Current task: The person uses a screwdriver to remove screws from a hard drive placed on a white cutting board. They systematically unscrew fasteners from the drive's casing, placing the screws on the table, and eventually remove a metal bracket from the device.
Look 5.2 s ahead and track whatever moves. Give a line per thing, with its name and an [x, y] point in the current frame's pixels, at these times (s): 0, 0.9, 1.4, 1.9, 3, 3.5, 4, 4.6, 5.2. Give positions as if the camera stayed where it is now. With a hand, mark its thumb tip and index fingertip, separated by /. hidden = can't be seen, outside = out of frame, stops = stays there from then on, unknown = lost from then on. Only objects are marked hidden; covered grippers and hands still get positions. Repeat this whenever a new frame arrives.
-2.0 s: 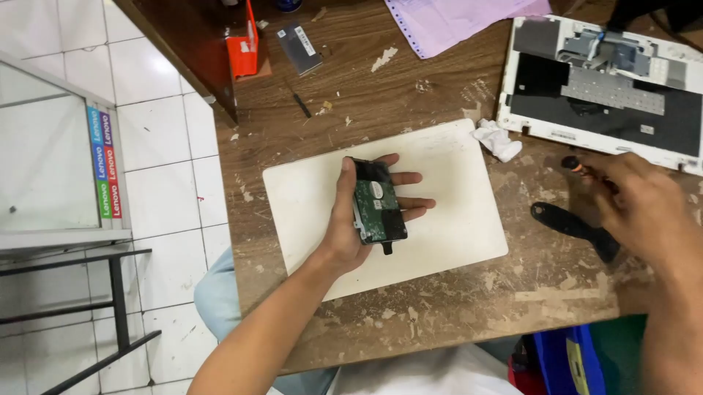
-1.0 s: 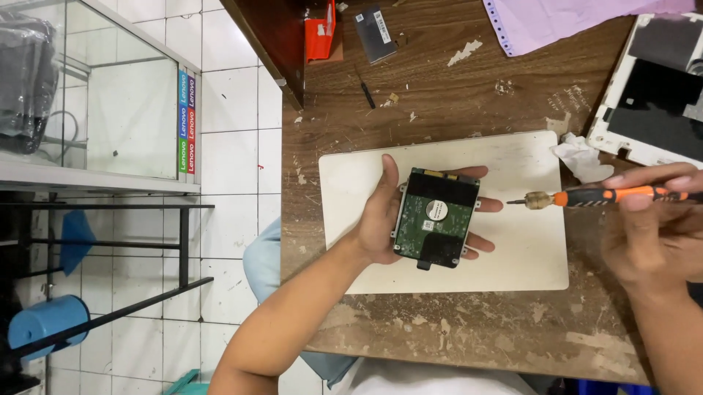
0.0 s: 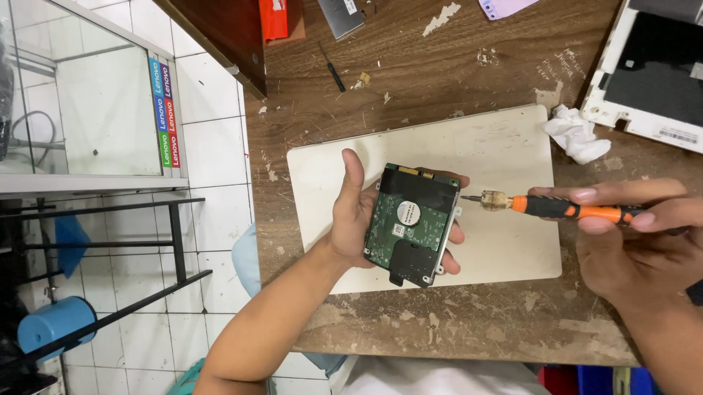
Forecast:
orange and black screwdriver: [560, 207] [515, 215] [510, 217] [509, 217] [525, 213] stops
left hand: [345, 152]/[465, 186] [353, 163]/[453, 185] [376, 167]/[455, 192] [382, 174]/[457, 193] [376, 164]/[457, 187] [373, 160]/[460, 191] stops
right hand: [589, 213]/[612, 210] [520, 227]/[497, 200] [520, 236]/[498, 198] [520, 238]/[501, 204] [508, 230]/[516, 202] [510, 227]/[517, 211] [523, 227]/[526, 197] [523, 215]/[529, 211] [513, 223]/[529, 202]

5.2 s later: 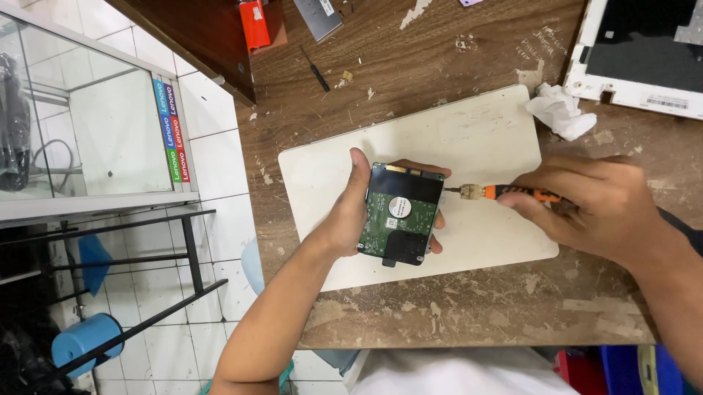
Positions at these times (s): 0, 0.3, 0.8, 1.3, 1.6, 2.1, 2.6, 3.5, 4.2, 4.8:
left hand: [353, 151]/[446, 177] [351, 150]/[447, 176] [353, 150]/[447, 175] [355, 150]/[449, 175] [353, 150]/[447, 175] [353, 152]/[448, 174] [354, 150]/[449, 175] [354, 150]/[449, 175] [352, 151]/[449, 170] [364, 154]/[432, 156]
right hand: [503, 205]/[518, 182] [502, 213]/[512, 167] [505, 204]/[510, 179] [505, 199]/[516, 185] [494, 215]/[509, 174] [500, 209]/[505, 173] [501, 197]/[511, 192] [497, 202]/[516, 179] [492, 203]/[517, 182] [500, 194]/[526, 174]

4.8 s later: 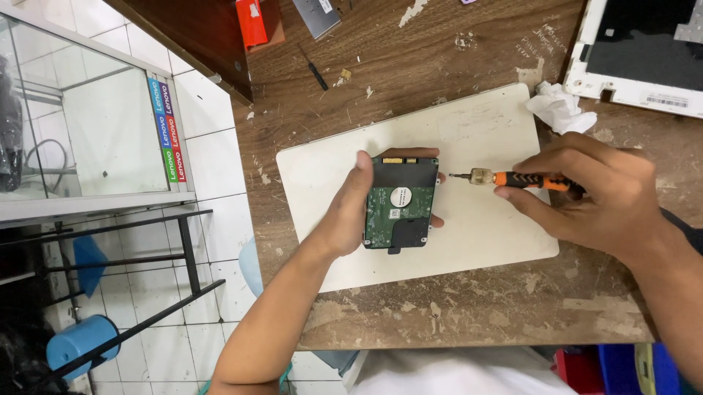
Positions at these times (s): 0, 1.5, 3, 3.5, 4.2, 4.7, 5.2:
orange and black screwdriver: [517, 180] [505, 194] [495, 204] [498, 198] [511, 182] [515, 181] [519, 178]
tiny drive screw: [451, 174] [437, 194] [434, 205] hidden hidden hidden hidden
left hand: [363, 152]/[431, 154] [408, 171]/[400, 155] [431, 205]/[417, 175] [282, 123]/[227, 82] [253, 135]/[227, 96] [248, 132]/[218, 95] [254, 131]/[232, 101]
right hand: [499, 192]/[525, 172] [486, 207]/[510, 186] [475, 218]/[495, 195] [484, 212]/[500, 189] [501, 201]/[505, 171] [504, 196]/[511, 167] [508, 192]/[519, 166]

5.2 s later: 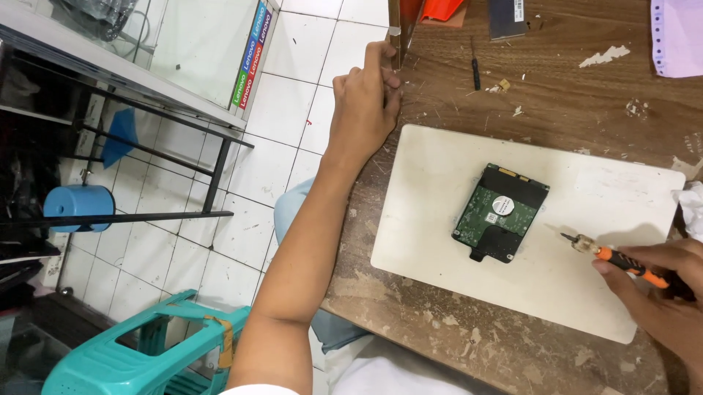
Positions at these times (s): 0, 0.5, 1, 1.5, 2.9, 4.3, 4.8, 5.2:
hard drive with green circuit board: [501, 213] [501, 213] [501, 213] [501, 213] [503, 216] [513, 218] stops
orange and black screwdriver: [619, 260] [619, 261] [622, 262] [622, 264] [602, 271] [581, 282] [572, 288] [569, 286]
left hand: [390, 96]/[395, 60] [389, 97]/[394, 62] [391, 96]/[395, 61] [473, 138]/[473, 89] [472, 266]/[557, 178] [526, 270]/[566, 211] [525, 275]/[553, 225] [526, 272]/[550, 222]
right hand: [600, 267]/[627, 249] [599, 270]/[625, 248] [603, 271]/[630, 251] [599, 275]/[625, 251] [583, 277]/[606, 266] [570, 288]/[581, 277] [564, 300]/[563, 279] [561, 301]/[573, 280]

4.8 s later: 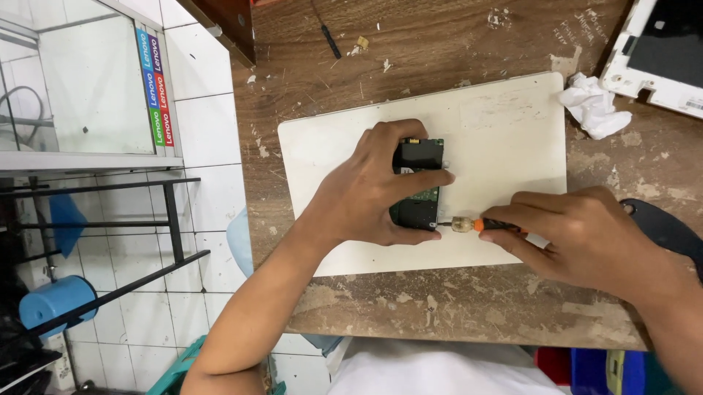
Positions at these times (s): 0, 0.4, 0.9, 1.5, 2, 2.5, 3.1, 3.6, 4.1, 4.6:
right hand: [490, 240]/[485, 218] [487, 243]/[493, 217] [490, 231]/[500, 226] [486, 238]/[508, 213] [491, 245]/[512, 209] [485, 228]/[520, 223] [485, 243]/[506, 200] [484, 236]/[515, 207] [486, 229]/[511, 206] [488, 230]/[509, 207]

